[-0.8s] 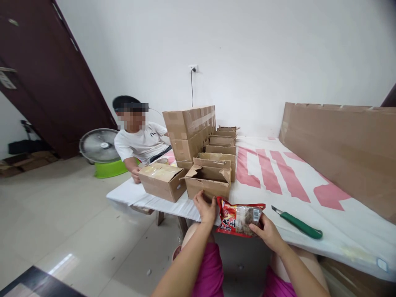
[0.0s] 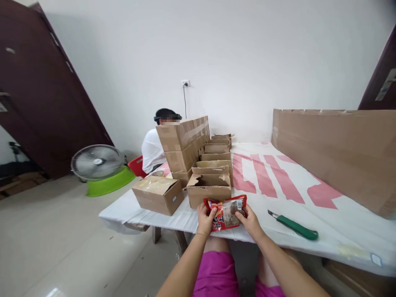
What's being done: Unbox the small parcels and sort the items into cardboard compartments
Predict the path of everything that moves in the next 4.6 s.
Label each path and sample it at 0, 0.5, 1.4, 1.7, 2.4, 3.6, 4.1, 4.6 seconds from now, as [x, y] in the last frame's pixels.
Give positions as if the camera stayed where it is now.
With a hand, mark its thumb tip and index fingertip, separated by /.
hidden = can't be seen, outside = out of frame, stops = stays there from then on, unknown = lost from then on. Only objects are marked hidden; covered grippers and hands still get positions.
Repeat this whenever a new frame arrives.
red snack packet: [225, 213] [225, 213] [221, 214] [206, 204] [209, 201] [214, 187] [212, 183] [210, 181]
open cardboard box with torn flaps: [209, 187] [209, 187] [209, 187] [209, 187] [212, 183] [216, 173] [215, 171] [213, 171]
open cardboard box: [213, 169] [213, 169] [213, 169] [213, 169] [216, 166] [219, 160] [216, 159] [215, 159]
left hand: [215, 206]/[213, 205] [216, 206]/[214, 205] [212, 208]/[211, 207] [196, 202]/[186, 197] [214, 205]/[200, 192] [217, 188]/[207, 178] [217, 186]/[212, 181] [221, 189]/[220, 184]
right hand: [236, 210]/[236, 204] [236, 212]/[236, 204] [234, 214]/[234, 206] [233, 215]/[233, 210] [233, 218]/[231, 215] stops

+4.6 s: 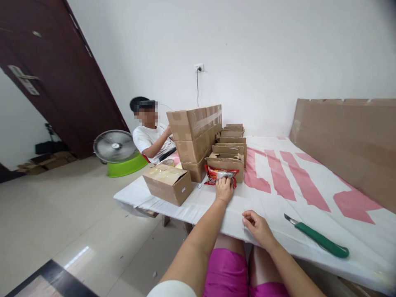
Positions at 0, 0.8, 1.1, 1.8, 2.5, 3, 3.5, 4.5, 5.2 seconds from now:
small taped cardboard parcel: [168, 183] [168, 183] [168, 183] [168, 183] [168, 183] [166, 183] [190, 190] [247, 206] [253, 210]
green utility knife: [318, 237] [318, 237] [318, 237] [318, 237] [318, 237] [318, 237] [318, 237] [306, 227] [243, 191]
left hand: [232, 185]/[231, 180] [233, 187]/[230, 177] [232, 187]/[229, 180] [234, 195]/[228, 187] [202, 206]/[205, 201] [197, 180]/[196, 173] unknown
right hand: [244, 219]/[242, 217] [243, 219]/[242, 216] [244, 218]/[243, 216] [246, 216]/[244, 214] [245, 218]/[243, 217] [246, 217]/[244, 217] [246, 217]/[244, 218] [299, 230]/[299, 220] [246, 193]/[240, 189]

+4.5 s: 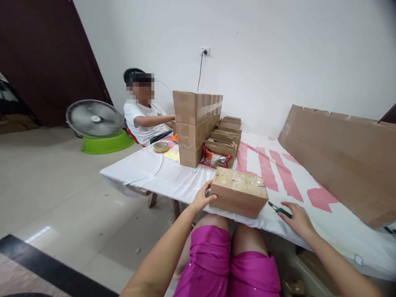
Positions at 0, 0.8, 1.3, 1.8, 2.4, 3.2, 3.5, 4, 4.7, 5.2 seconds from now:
green utility knife: [283, 212] [239, 178] [267, 185] [265, 176] [247, 182] [255, 185] [270, 186] [286, 214] [290, 216] [290, 216]
left hand: [216, 196]/[215, 180] [223, 213]/[220, 180] [223, 212]/[221, 182] [223, 212]/[219, 179] [223, 212]/[219, 179] [223, 212]/[219, 180] stops
right hand: [279, 213]/[279, 206] [242, 178]/[236, 175] [273, 184]/[265, 182] [275, 174]/[270, 174] [260, 179]/[246, 177] [271, 184]/[257, 183] [285, 185]/[268, 182] [291, 213]/[284, 210] [276, 188]/[271, 192] [256, 197]/[254, 188]

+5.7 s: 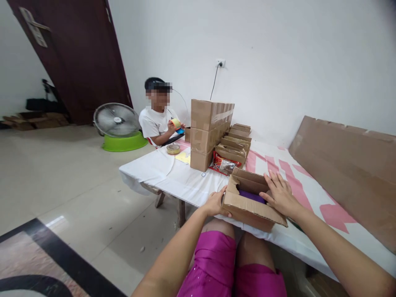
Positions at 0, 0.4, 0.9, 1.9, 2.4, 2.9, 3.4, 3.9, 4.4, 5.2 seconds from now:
green utility knife: [324, 243] [324, 243] [324, 243] [324, 243] [324, 243] [324, 243] [324, 243] [324, 243] [324, 243] [306, 216]
purple tissue pack: [252, 196] [252, 196] [252, 196] [252, 194] [300, 199] [291, 218] [290, 220] [291, 221] [293, 220] [294, 211]
right hand: [260, 191]/[263, 174] [258, 193]/[260, 184] [260, 190]/[257, 182] [256, 191]/[255, 193] [314, 198]/[313, 201] [298, 218]/[295, 221] [296, 222]/[294, 224] [299, 222]/[295, 217] [299, 225]/[294, 218] [301, 224]/[308, 213]

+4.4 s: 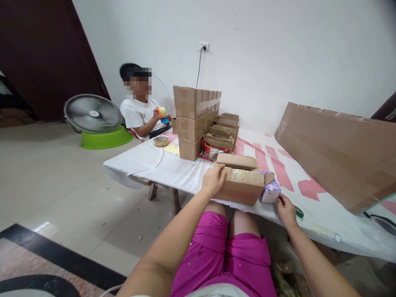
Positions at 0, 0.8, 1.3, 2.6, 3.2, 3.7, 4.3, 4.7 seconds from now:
green utility knife: [298, 211] [283, 189] [254, 191] [249, 187] [251, 186] [248, 183] [250, 187] [253, 186]
purple tissue pack: [270, 191] [261, 176] stops
left hand: [224, 172]/[225, 166] [232, 182]/[226, 166] [232, 185]/[227, 167] stops
right hand: [278, 198]/[276, 194] [278, 195]/[285, 186] [261, 198]/[254, 186] [258, 195]/[250, 182] [254, 191]/[251, 179] [255, 191]/[251, 179] [258, 194]/[252, 182] [261, 192]/[255, 181]

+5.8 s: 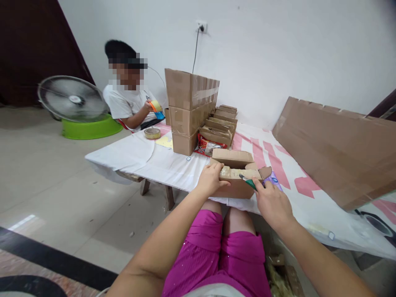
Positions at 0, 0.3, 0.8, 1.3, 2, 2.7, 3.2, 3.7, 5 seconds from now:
small taped cardboard parcel: [235, 175] [235, 175] [234, 174] [236, 177] [239, 180] [241, 179] [238, 177] [241, 178] [245, 182]
green utility knife: [250, 182] [253, 182] [252, 181] [255, 171] [246, 162] [271, 149] [347, 204] [311, 225] [292, 229]
left hand: [228, 184]/[226, 167] [228, 184]/[225, 167] [227, 184]/[225, 167] [229, 190]/[225, 169] [228, 191]/[228, 169] [227, 191]/[227, 170] [227, 187]/[227, 169] [227, 189]/[227, 170] [227, 174]/[226, 159]
right hand: [259, 191]/[254, 178] [257, 189]/[255, 178] [258, 190]/[255, 177] [254, 177]/[252, 167] [247, 171]/[246, 170] [261, 160]/[262, 158] [345, 213]/[342, 211] [312, 233]/[309, 229] [286, 233]/[284, 230]

